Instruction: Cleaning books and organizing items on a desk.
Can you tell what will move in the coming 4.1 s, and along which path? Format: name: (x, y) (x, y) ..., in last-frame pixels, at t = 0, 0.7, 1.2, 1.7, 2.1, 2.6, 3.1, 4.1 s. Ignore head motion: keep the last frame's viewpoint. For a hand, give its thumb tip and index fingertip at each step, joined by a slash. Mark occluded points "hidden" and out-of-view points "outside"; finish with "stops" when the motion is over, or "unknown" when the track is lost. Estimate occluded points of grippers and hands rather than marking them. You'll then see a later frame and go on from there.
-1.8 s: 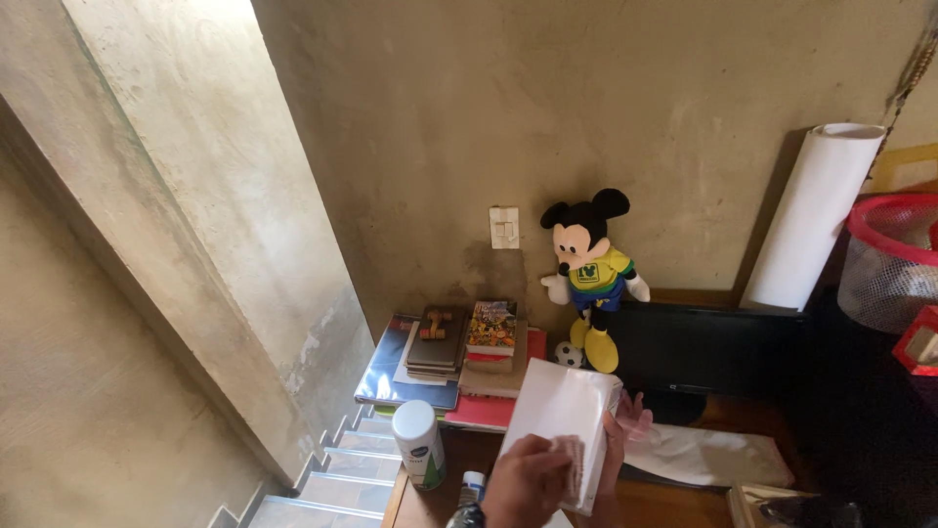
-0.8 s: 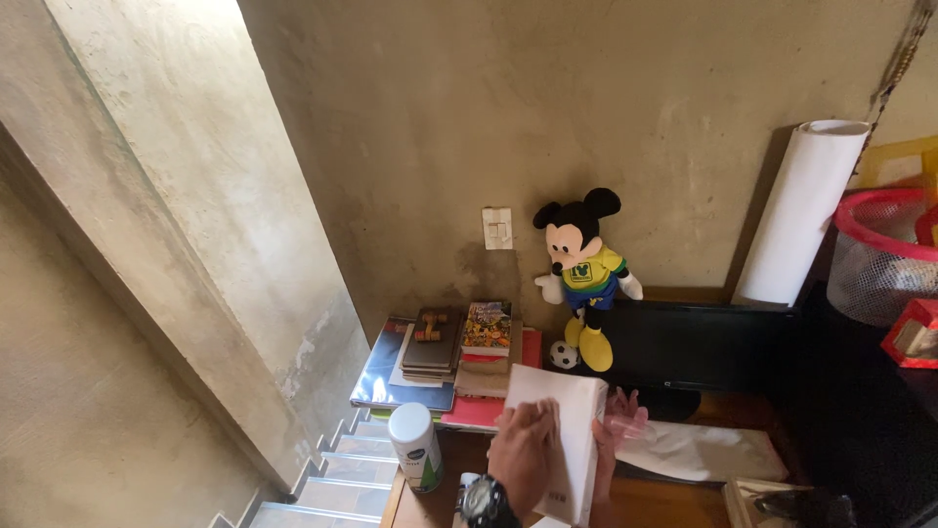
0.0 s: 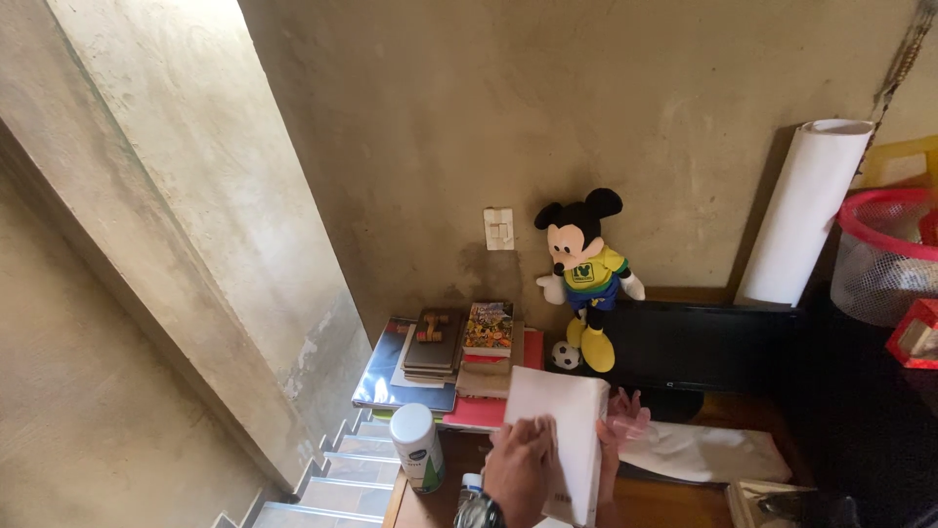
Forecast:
pink cleaning cloth: (542, 437) (556, 467) (546, 405) (540, 441) (554, 409) (525, 419) (576, 426) (579, 428)
left hand: (550, 445)/(549, 438) (554, 487)/(563, 463) (545, 414)/(552, 401) (545, 454)/(543, 421) (559, 417)/(561, 397) (528, 426)/(524, 405) (582, 440)/(588, 416) (584, 445)/(591, 420)
right hand: (595, 427)/(617, 396) (597, 426)/(623, 397) (597, 426)/(628, 399) (598, 426)/(632, 399) (597, 426)/(635, 401) (596, 422)/(590, 400) (590, 419)/(570, 415) (598, 426)/(572, 411)

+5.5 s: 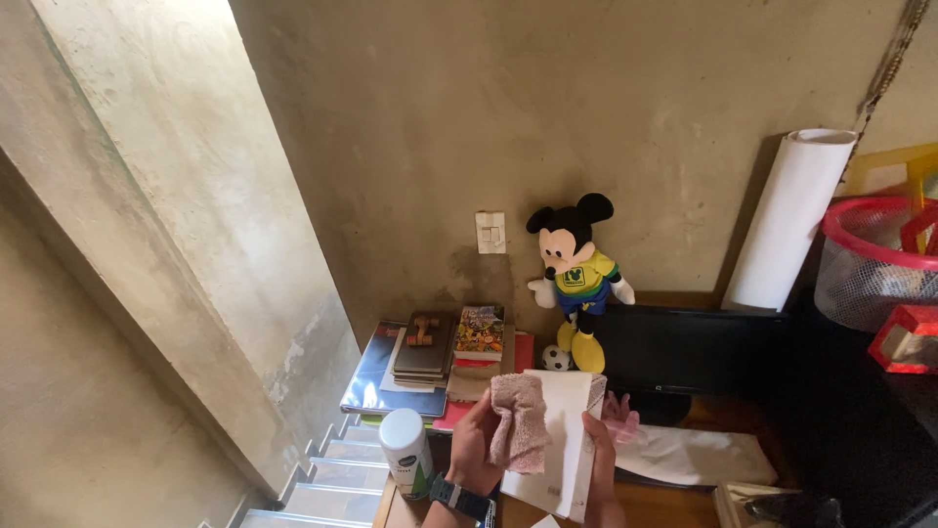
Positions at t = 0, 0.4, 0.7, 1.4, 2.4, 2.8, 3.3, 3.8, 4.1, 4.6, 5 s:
pink cleaning cloth: (517, 422) (528, 422) (550, 419) hidden (492, 394) (507, 408) (503, 412) (498, 396) (502, 380) (510, 437) (511, 420)
left hand: (486, 391)/(514, 383) (528, 417)/(536, 402) (575, 480)/(557, 402) (535, 459)/(533, 393) (508, 407)/(501, 388) (538, 429)/(522, 398) (528, 428)/(524, 410) (503, 402)/(514, 386) (505, 384)/(503, 360) (549, 463)/(561, 428) (553, 439)/(559, 404)
right hand: (584, 415)/(561, 405) (576, 416)/(558, 400) (562, 413)/(545, 403) (564, 411)/(571, 397) (591, 424)/(576, 418) (587, 422)/(581, 408) (585, 409)/(590, 393) (569, 416)/(567, 408) (566, 412)/(563, 401) (582, 407)/(584, 392) (583, 405)/(586, 388)

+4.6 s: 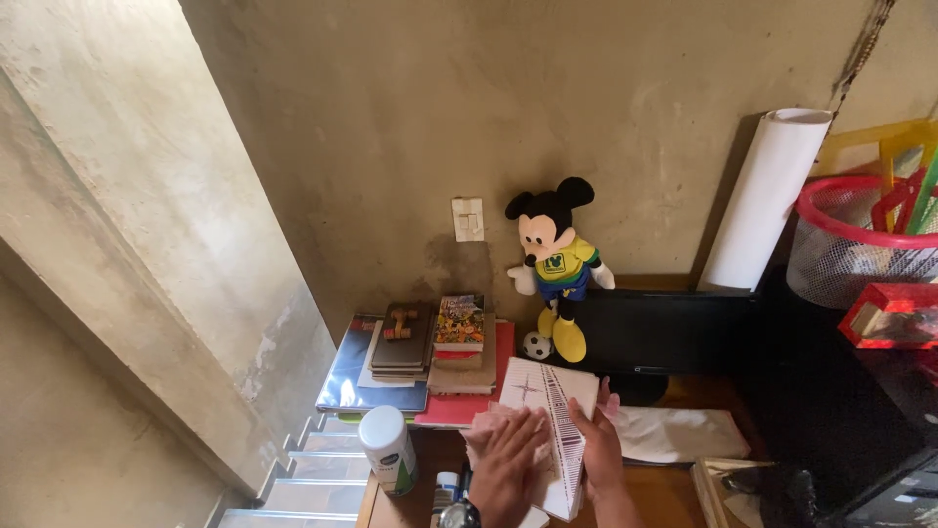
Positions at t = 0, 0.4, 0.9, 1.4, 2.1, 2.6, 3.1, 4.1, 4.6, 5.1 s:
pink cleaning cloth: (498, 436) (500, 418) (482, 407) (485, 418) (487, 389) (494, 387) (515, 399) (529, 398) (493, 392) (504, 416)
left hand: (539, 461)/(550, 424) (543, 437)/(548, 399) (529, 406)/(528, 374) (524, 419)/(525, 387) (516, 389)/(514, 356) (512, 381)/(510, 354) (549, 396)/(551, 365) (562, 421)/(571, 380) (508, 388)/(521, 361) (497, 392)/(499, 395)
right hand: (571, 402)/(572, 384) (573, 399)/(575, 381) (566, 402)/(560, 393) (561, 404)/(564, 385) (556, 404)/(560, 382) (550, 403)/(556, 382) (552, 403)/(567, 381) (553, 410)/(557, 383) (549, 413)/(552, 398) (571, 405)/(596, 377)

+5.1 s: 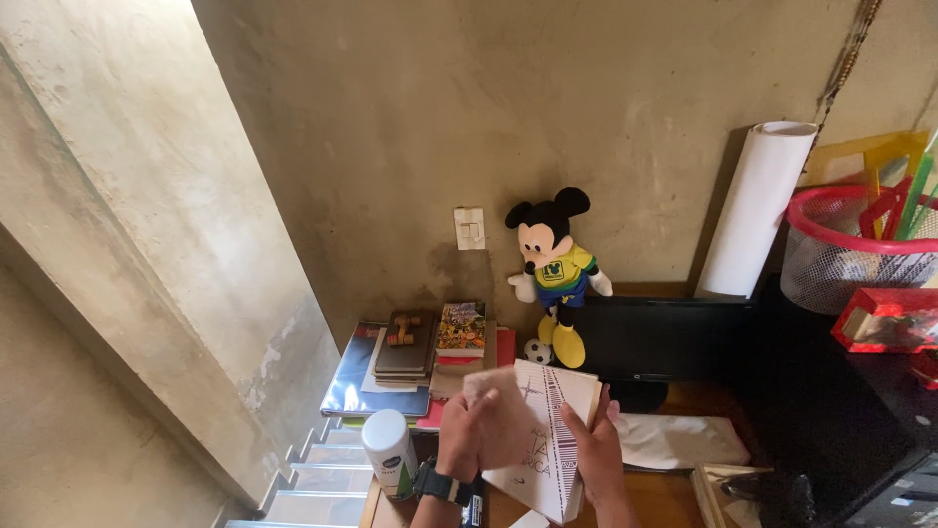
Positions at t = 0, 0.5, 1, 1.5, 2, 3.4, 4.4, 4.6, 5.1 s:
white Bible: (545, 439) (534, 440) (513, 413) (509, 400) (525, 396) (544, 407) (562, 406) (572, 409) (592, 410)
pink cleaning cloth: (501, 417) (501, 432) (483, 425) (478, 415) (500, 418) (531, 408) (541, 477) (522, 458) (507, 454)
left hand: (494, 393)/(496, 397) (510, 418)/(508, 400) (485, 406)/(497, 405) (482, 401)/(492, 395) (495, 397)/(495, 380) (556, 403)/(564, 389) (552, 469)/(572, 442) (555, 466)/(553, 451) (491, 417)/(515, 420)
right hand: (566, 405)/(590, 378) (584, 398)/(604, 391) (530, 468)/(558, 373) (534, 445)/(560, 378) (585, 412)/(558, 392) (609, 415)/(607, 385) (618, 417)/(596, 402) (632, 421)/(610, 409) (662, 434)/(632, 421)

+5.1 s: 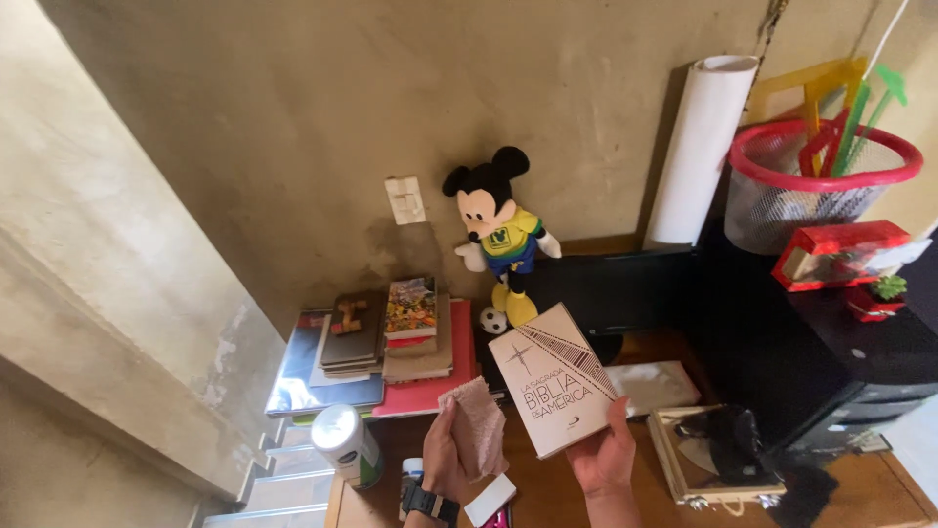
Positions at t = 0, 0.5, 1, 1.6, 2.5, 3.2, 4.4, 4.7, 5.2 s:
white Bible: (554, 380) (575, 397) (588, 415) (596, 438) (586, 436) (538, 382) (457, 397) (451, 397) (479, 388)
pink cleaning cloth: (476, 427) (502, 445) (523, 466) (540, 499) (522, 507) (522, 507) hidden hidden hidden
left hand: (451, 400)/(477, 398) (495, 416)/(498, 406) (516, 426)/(519, 417) (539, 443)/(538, 434) (529, 429)/(539, 440) (519, 389)/(502, 376) (436, 393)/(435, 378) (431, 392)/(432, 371) (423, 365)/(424, 359)
right hand: (623, 397)/(594, 385) (638, 416)/(610, 395) (646, 431)/(620, 417) (644, 447)/(623, 440) (636, 448)/(611, 439) (587, 399)/(558, 378) (473, 407)/(481, 386) (470, 409)/(476, 384) (495, 393)/(501, 377)

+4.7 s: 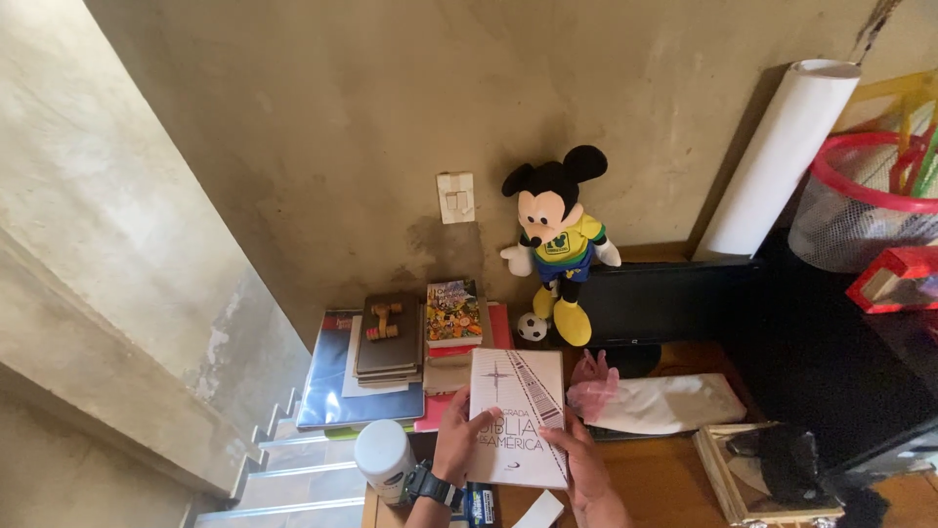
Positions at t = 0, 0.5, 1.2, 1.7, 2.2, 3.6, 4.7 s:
white Bible: (517, 417) (538, 401) (534, 383) (533, 376) (533, 373) (475, 322) (479, 329)
small book stack with colorful illustrated cover: (453, 314) (453, 314) (453, 314) (464, 306) (459, 312) (421, 300) (442, 304)
left hand: (497, 411)/(492, 386) (472, 374)/(470, 367) (454, 351)/(460, 357) (451, 316)/(455, 321) (454, 315)/(456, 330) (418, 311)/(423, 318) (437, 321)/(440, 327)
right hand: (541, 432)/(541, 402) (558, 411)/(559, 391) (551, 391)/(552, 376) (550, 385)/(550, 372) (552, 382)/(552, 369) (484, 320)/(488, 317) (493, 332)/(490, 328)

